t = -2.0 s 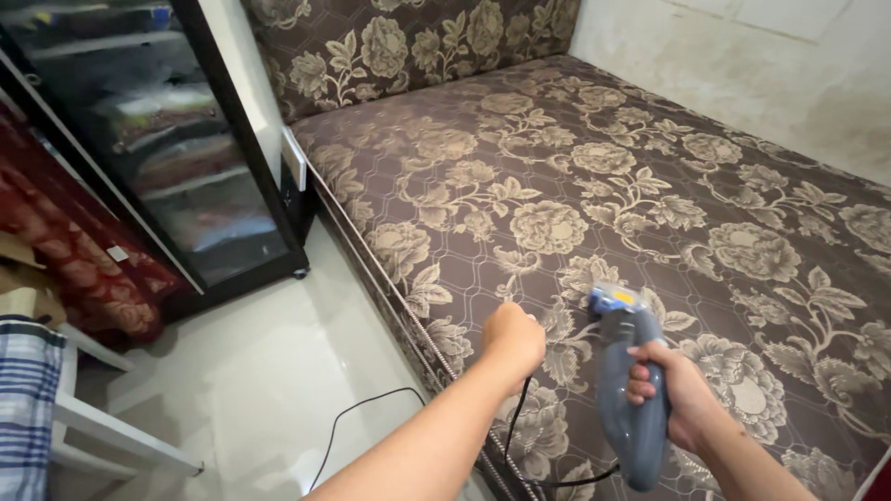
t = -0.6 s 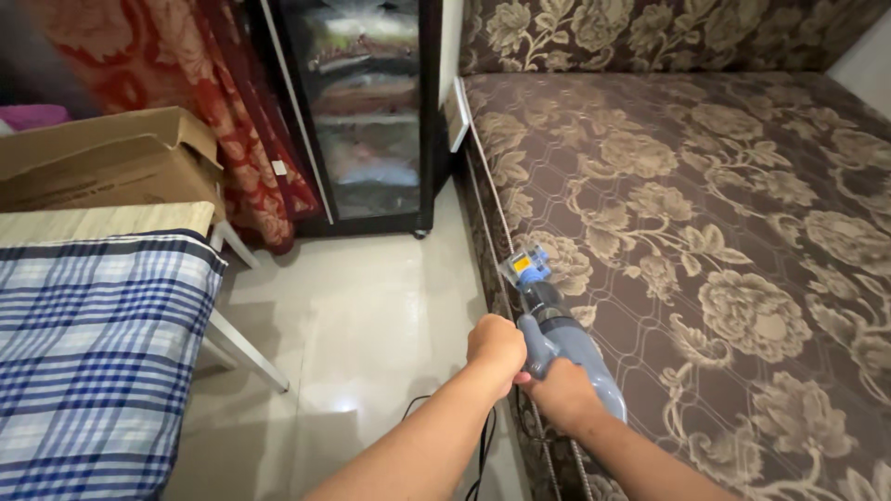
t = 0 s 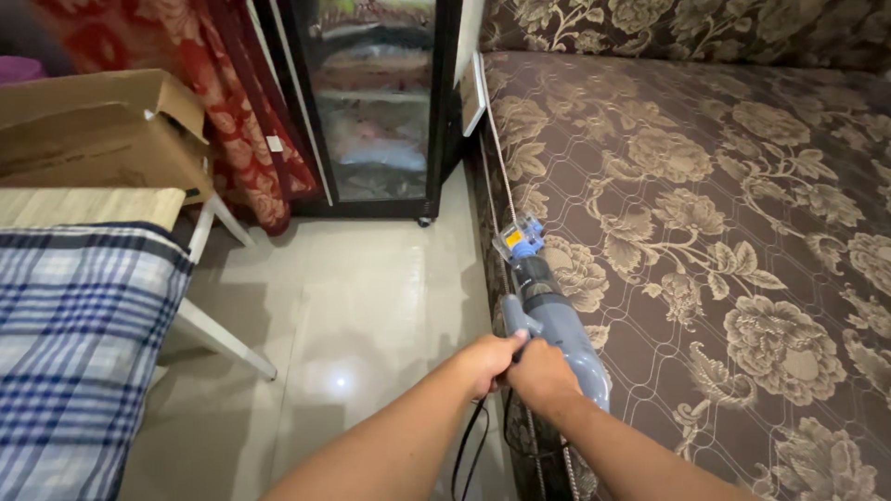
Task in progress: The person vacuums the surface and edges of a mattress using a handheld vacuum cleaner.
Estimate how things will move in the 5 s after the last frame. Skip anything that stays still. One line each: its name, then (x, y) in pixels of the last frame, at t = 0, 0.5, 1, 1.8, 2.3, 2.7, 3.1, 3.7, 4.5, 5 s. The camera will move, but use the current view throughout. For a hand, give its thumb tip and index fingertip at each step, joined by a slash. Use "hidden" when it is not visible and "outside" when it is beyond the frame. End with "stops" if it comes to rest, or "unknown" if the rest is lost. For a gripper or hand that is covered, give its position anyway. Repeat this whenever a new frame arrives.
gray-blue handheld vacuum cleaner: (554, 320) (537, 296) (531, 272) (519, 220) (510, 188) (512, 203) (520, 236) (504, 189) (526, 211) (523, 202)
black power cord: (466, 434) (455, 388) (451, 361) (450, 308) (442, 283) (443, 297) (468, 336) (422, 293) (413, 293) (414, 290)
left hand: (524, 332)/(524, 356) (516, 312)/(514, 323) (511, 293)/(514, 303) (499, 241)/(501, 244) (499, 198)/(501, 206) (501, 214)/(502, 222) (474, 260)/(481, 256) (419, 244)/(431, 240) stops
right hand: (508, 367)/(528, 360) (481, 331)/(515, 327) (477, 302)/(506, 298) (479, 251)/(501, 244) (471, 212)/(491, 207) (471, 229)/(492, 223) (488, 280)/(512, 272) (474, 222)/(494, 217) (500, 259)/(522, 247) (500, 241)/(517, 232)

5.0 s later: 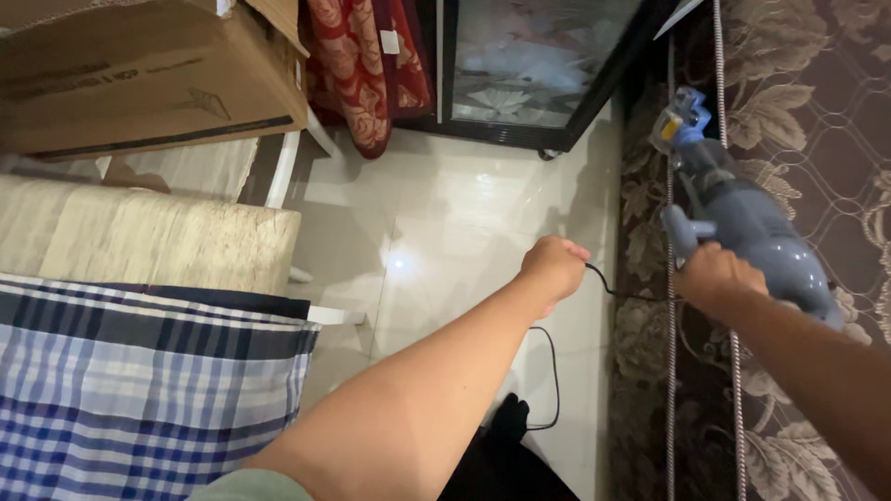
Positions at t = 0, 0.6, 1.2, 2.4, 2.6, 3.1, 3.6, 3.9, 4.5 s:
gray-blue handheld vacuum cleaner: (741, 223) (743, 237) (722, 283) (728, 344) (728, 325) (727, 341) (737, 454) (720, 431) (733, 399)
black power cord: (547, 335) (550, 340) (546, 343) (555, 350) (557, 351) (553, 368) (549, 405) (537, 408) (539, 403)
left hand: (572, 265)/(586, 260) (578, 272)/(591, 261) (582, 281)/(594, 270) (589, 284)/(605, 276) (582, 286)/(598, 279) (585, 310)/(600, 294) (584, 345)/(605, 336) (561, 353)/(579, 347) (538, 354)/(561, 345)
right hand: (680, 273)/(708, 260) (684, 294)/(710, 282) (668, 334)/(688, 326) (676, 407)/(703, 399) (671, 365)/(692, 357) (683, 392)/(692, 387) outside/(717, 494) (664, 482)/(680, 474) (676, 448)/(690, 439)

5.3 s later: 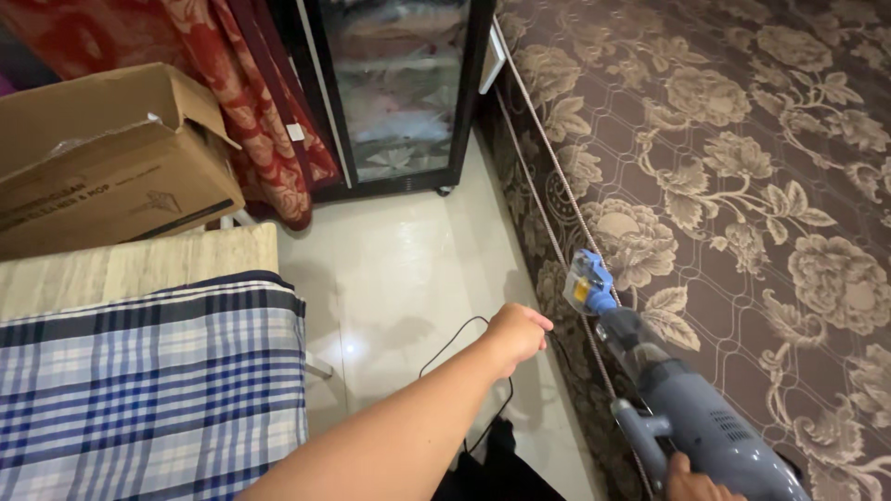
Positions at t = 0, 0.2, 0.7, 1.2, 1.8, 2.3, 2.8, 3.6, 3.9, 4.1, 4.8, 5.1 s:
gray-blue handheld vacuum cleaner: (682, 401) (662, 380) (665, 350) (738, 467) (759, 484) (693, 377) (624, 275) (670, 311) (653, 274) (638, 249) (595, 171) (585, 150)
black power cord: (510, 390) (511, 392) (531, 395) (527, 360) (540, 366) (527, 343) (508, 319) (523, 300) (527, 285) (523, 276) (540, 267) (527, 254)
left hand: (534, 336)/(551, 330) (533, 341)/(549, 335) (539, 351)/(555, 344) (605, 407)/(616, 401) (638, 439)/(654, 430) (597, 393)/(609, 386) (582, 331)/(583, 341) (651, 322)/(642, 325) (636, 285)/(630, 289) (619, 263)/(612, 266) (572, 182)/(567, 192) (559, 161)/(556, 171)
right hand: (663, 477)/(679, 447) (635, 451)/(653, 425) (650, 405)/(655, 402) outside outside (669, 449)/(691, 427) (597, 322)/(621, 316) (643, 370)/(660, 355) (635, 329)/(649, 315) (622, 302)/(637, 290) (578, 203)/(596, 200) (570, 176)/(585, 180)

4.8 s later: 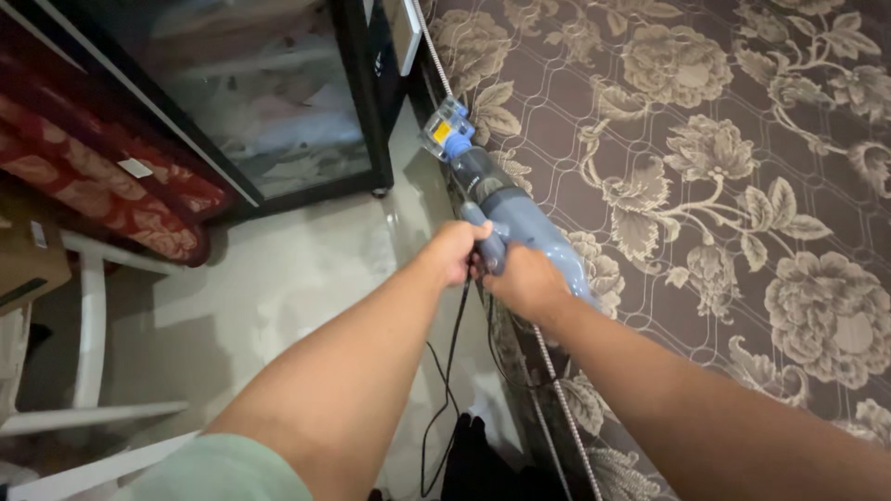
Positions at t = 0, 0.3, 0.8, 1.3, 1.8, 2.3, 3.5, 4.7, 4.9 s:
gray-blue handheld vacuum cleaner: (512, 220) (501, 188) (522, 260) (586, 445) outside outside (588, 437) outside outside
black power cord: (454, 341) (440, 319) (446, 394) (420, 429) (400, 488) (421, 444) outside outside outside
left hand: (491, 225)/(485, 239) (476, 195)/(473, 208) (501, 267)/(498, 275) (566, 455)/(561, 445) outside outside (559, 432)/(553, 431) outside outside
right hand: (481, 279)/(510, 266) (473, 239)/(497, 236) (492, 328)/(522, 311) outside outside outside outside outside outside

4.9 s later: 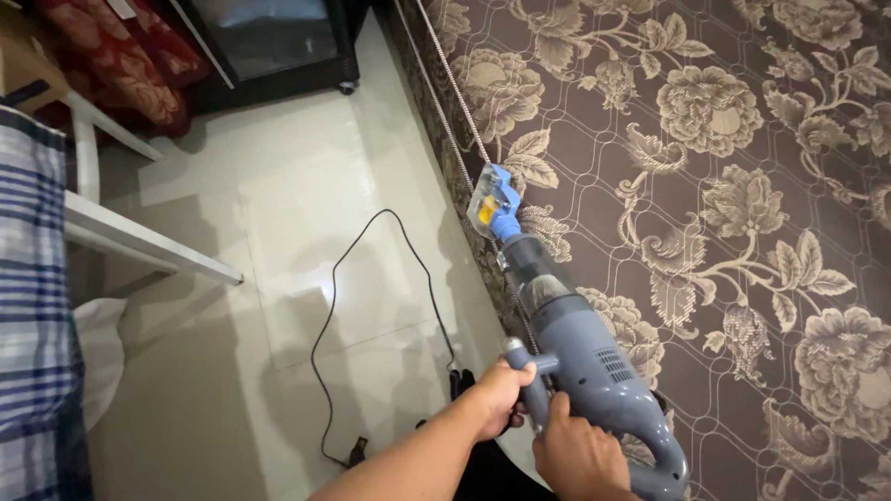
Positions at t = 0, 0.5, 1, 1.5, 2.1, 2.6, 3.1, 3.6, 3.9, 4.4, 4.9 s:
gray-blue handheld vacuum cleaner: (571, 334) (540, 272) (513, 231) (530, 256) (593, 370) (557, 301) (544, 285) (611, 328) (636, 358) (595, 347) (619, 438)
black power cord: (393, 213) (392, 208) (393, 198) (393, 203) (394, 231) (390, 211) (394, 211) (391, 230) (388, 252) (405, 252) (417, 265)
left hand: (534, 366)/(534, 370) (501, 299)/(507, 319) (467, 242)/(482, 256) (485, 272)/(499, 291) (539, 380)/(549, 405) (509, 314)/(524, 335) (498, 298)/(509, 317) (563, 345)/(576, 364) (579, 365)/(589, 387) (546, 356)/(551, 372) (565, 441)/(564, 464)
right hand: (544, 439)/(564, 417) (525, 342)/(531, 332) (467, 278)/(488, 273) (490, 317)/(502, 307) (568, 463)/(578, 448) (513, 371)/(529, 358) (495, 349)/(514, 335) (581, 430)/(596, 402) (594, 489)/(609, 395) (538, 443)/(557, 392) outside

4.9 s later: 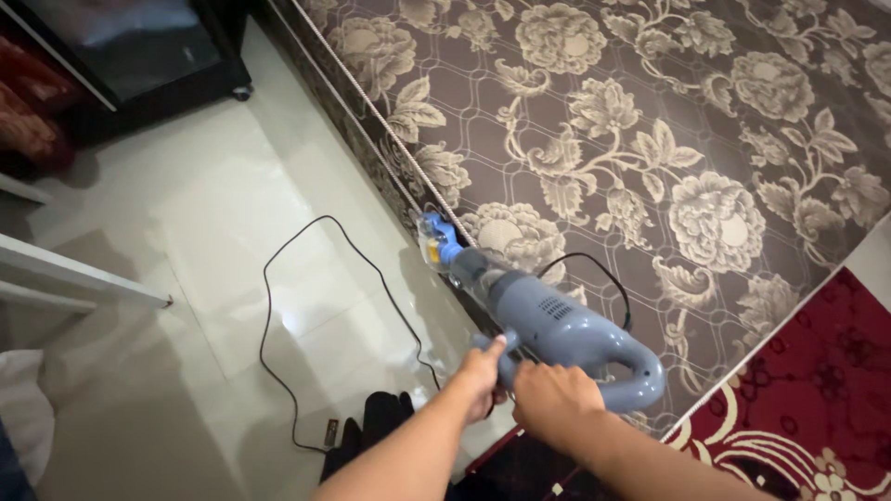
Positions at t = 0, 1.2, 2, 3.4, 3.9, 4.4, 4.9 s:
gray-blue handheld vacuum cleaner: (536, 310) (520, 371) (603, 477) (560, 444) (489, 289) (515, 298) (589, 416)
black power cord: (331, 217) (375, 297) (392, 349) (394, 353) (394, 302) (403, 293) (403, 338)
left hand: (500, 335)/(505, 356) (478, 367)/(479, 384) (582, 479)/(543, 475) (529, 454)/(498, 453) (457, 287)/(433, 300) (497, 305)/(464, 310) (570, 418)/(534, 417)
right hand: (529, 404)/(535, 388) (496, 439)/(513, 432) outside outside (476, 355)/(497, 336) (517, 382)/(535, 355) outside/(608, 480)

